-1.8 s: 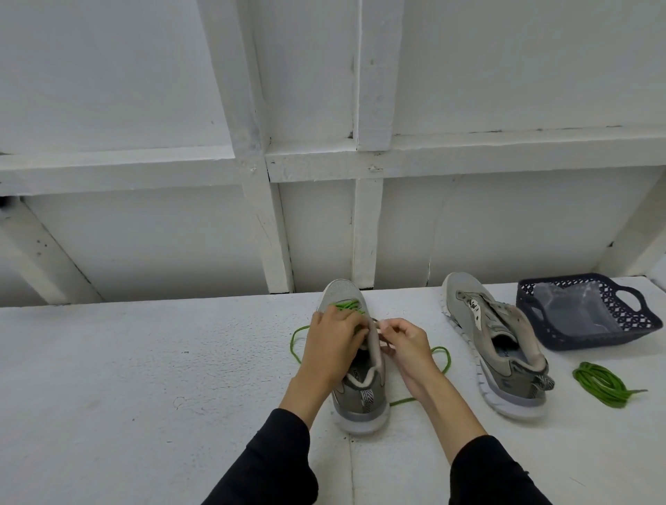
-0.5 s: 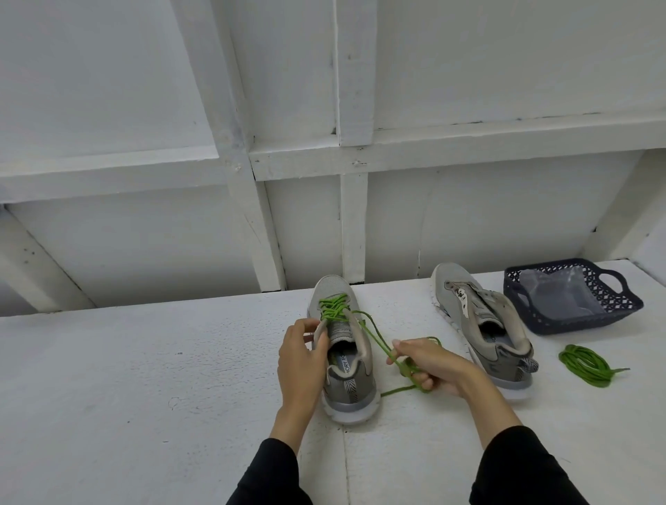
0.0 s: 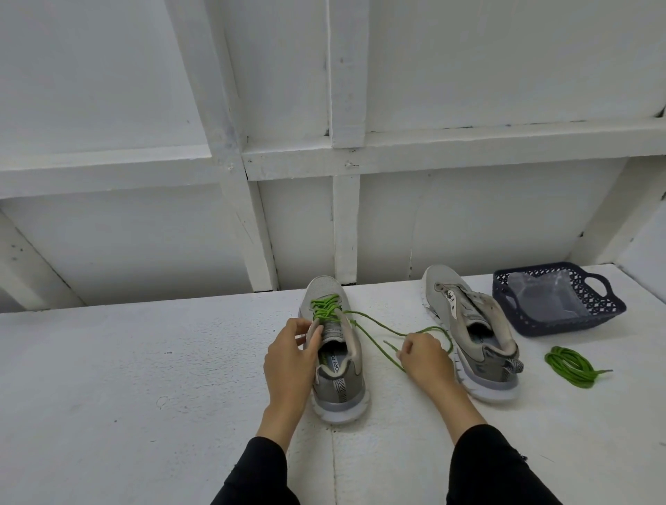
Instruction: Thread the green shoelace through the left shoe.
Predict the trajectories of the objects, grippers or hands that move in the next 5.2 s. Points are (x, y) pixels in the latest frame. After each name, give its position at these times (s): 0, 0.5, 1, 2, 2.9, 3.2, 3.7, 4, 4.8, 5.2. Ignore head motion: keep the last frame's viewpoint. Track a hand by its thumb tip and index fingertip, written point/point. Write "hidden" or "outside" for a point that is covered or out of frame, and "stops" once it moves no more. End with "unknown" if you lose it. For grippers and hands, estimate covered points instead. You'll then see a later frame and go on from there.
left hand: (321, 322)/(317, 328) (320, 321)/(321, 333) (309, 326)/(315, 336) (283, 318)/(288, 325) (294, 322)/(294, 344) (238, 330)/(252, 336) (282, 329)/(289, 340) (298, 318)/(301, 338) (320, 310)/(324, 306) (317, 307)/(316, 311)
right hand: (400, 348)/(405, 355) (374, 309)/(370, 311) (324, 318)/(324, 321) (359, 271)/(363, 275) (326, 326)/(341, 289) (341, 332)/(370, 292) (340, 321)/(344, 323) (358, 316)/(359, 329) (349, 307)/(341, 302) (354, 305)/(345, 308)

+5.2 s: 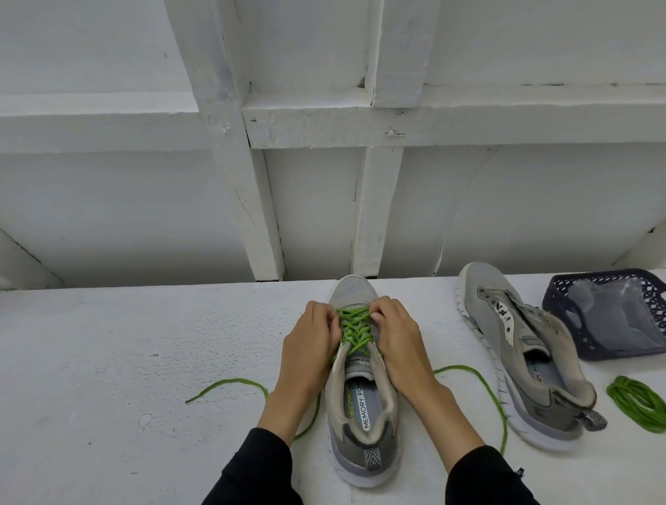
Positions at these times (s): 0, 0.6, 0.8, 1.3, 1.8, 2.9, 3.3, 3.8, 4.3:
left hand: (335, 315)/(333, 320) (340, 327)/(347, 323) (342, 325)/(344, 321) (337, 326)/(338, 329) (344, 329)/(348, 328) (336, 327)/(335, 332) (331, 327)/(339, 331) (345, 336)/(350, 337) (340, 333)/(340, 338)
right hand: (380, 314)/(369, 319) (372, 325)/(360, 318) (372, 321)/(363, 321) (373, 323)/(366, 322) (367, 328)/(357, 324) (376, 325)/(375, 328) (384, 320)/(382, 328) (369, 333)/(359, 330) (370, 335)/(371, 339)

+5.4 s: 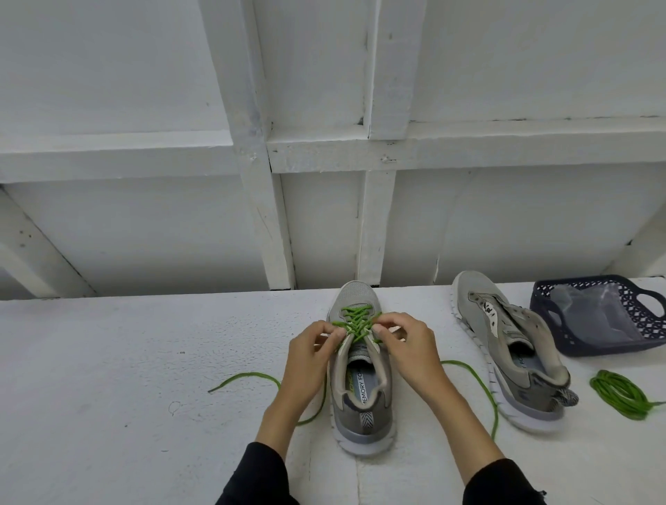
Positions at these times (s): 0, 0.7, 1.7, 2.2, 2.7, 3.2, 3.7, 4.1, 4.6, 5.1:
left hand: (342, 329)/(345, 336) (333, 333)/(332, 335) (339, 330)/(345, 333) (324, 337)/(334, 344) (266, 332)/(273, 339) (355, 344)/(355, 345) (350, 358)/(357, 342) (351, 332)/(351, 332) (355, 353)/(341, 345) (346, 334)/(343, 330)
right hand: (374, 327)/(370, 326) (388, 326)/(388, 333) (379, 326)/(377, 330) (381, 341)/(379, 345) (435, 324)/(437, 330) (395, 330)/(394, 322) (377, 353)/(372, 353) (362, 350)/(370, 346) (376, 342)/(374, 343) (356, 351)/(359, 335)

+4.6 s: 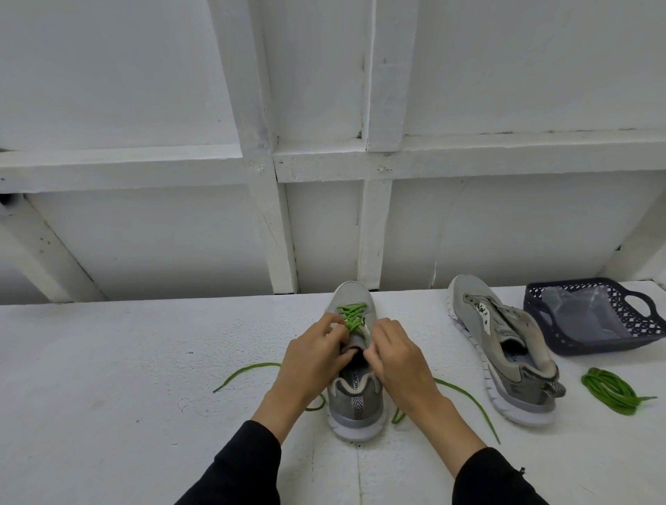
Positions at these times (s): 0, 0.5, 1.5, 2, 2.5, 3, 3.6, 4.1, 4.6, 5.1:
green shoelace: (352, 317) (352, 317) (352, 317) (352, 317) (357, 319) (361, 325) (358, 322) (372, 322) (371, 308) (355, 321)
left hand: (355, 349)/(342, 343) (346, 331)/(344, 328) (343, 340)/(343, 340) (344, 328)/(346, 325) (339, 340)/(332, 348) (318, 263)/(340, 282) (333, 275)/(339, 275) (373, 314)/(377, 314) (353, 300)/(370, 294) (268, 311)/(277, 320)
right hand: (375, 339)/(373, 340) (356, 347)/(359, 333) (368, 337)/(363, 334) (361, 328)/(361, 325) (376, 344)/(379, 345) (418, 261)/(404, 271) (408, 280)/(409, 277) (382, 303)/(374, 320) (380, 301)/(374, 297) (423, 312)/(416, 311)

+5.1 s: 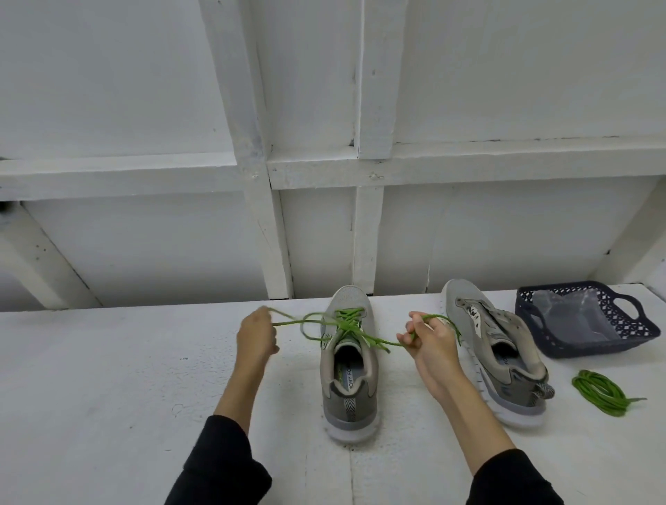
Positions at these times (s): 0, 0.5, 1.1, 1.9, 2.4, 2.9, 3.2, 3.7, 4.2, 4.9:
left hand: (262, 316)/(271, 324) (315, 333)/(298, 323) (322, 337)/(334, 348) (276, 337)/(277, 345) (296, 313)/(303, 329) (306, 296)/(323, 296) (334, 289)/(345, 305) (351, 316)/(343, 319) (348, 316)/(343, 317) (347, 311)/(355, 311)
right hand: (415, 315)/(408, 315) (386, 341)/(380, 327) (387, 337)/(375, 339) (394, 331)/(394, 338) (411, 287)/(409, 298) (402, 270)/(394, 273) (377, 290)/(368, 289) (366, 315)/(362, 314) (368, 309)/(357, 308) (363, 311)/(358, 304)

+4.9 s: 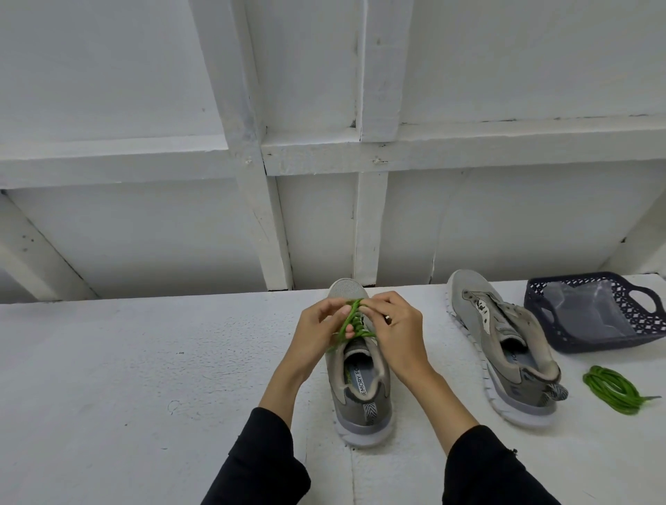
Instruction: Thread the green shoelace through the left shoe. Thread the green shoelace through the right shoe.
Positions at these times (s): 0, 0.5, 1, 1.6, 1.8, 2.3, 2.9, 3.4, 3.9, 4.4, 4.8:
grey sneaker (left shoe): (358, 362) (358, 362) (358, 362) (351, 359) (298, 337) (289, 352) (296, 356) stops
grey sneaker (right shoe): (505, 346) (505, 346) (505, 346) (505, 346) (505, 346) (496, 340) (473, 345) (461, 343) stops
green shoelace: (355, 318) (353, 322) (352, 326) (352, 326) (301, 309) (292, 324) (304, 324) stops
coiled green shoelace: (613, 389) (613, 389) (613, 389) (613, 389) (613, 389) (613, 389) (613, 389) (568, 387) (533, 356) (535, 334) (520, 318)
left hand: (348, 306)/(357, 306) (297, 333)/(295, 329) (293, 329)/(303, 324) (371, 390)/(360, 375) (310, 372)/(305, 351) (292, 391)/(291, 372) (471, 352)/(466, 349) (484, 376)/(469, 357) (516, 333)/(529, 342) (492, 314)/(512, 315) (528, 313)/(527, 311)
right hand: (365, 307)/(360, 298) (410, 315)/(409, 317) (404, 317)/(401, 322) (444, 362)/(432, 346) (480, 365)/(474, 340) (494, 392)/(487, 363) (556, 363)/(539, 349) (587, 401)/(577, 394) (558, 359)/(541, 351) (552, 329)/(556, 323) (536, 338)/(532, 321)

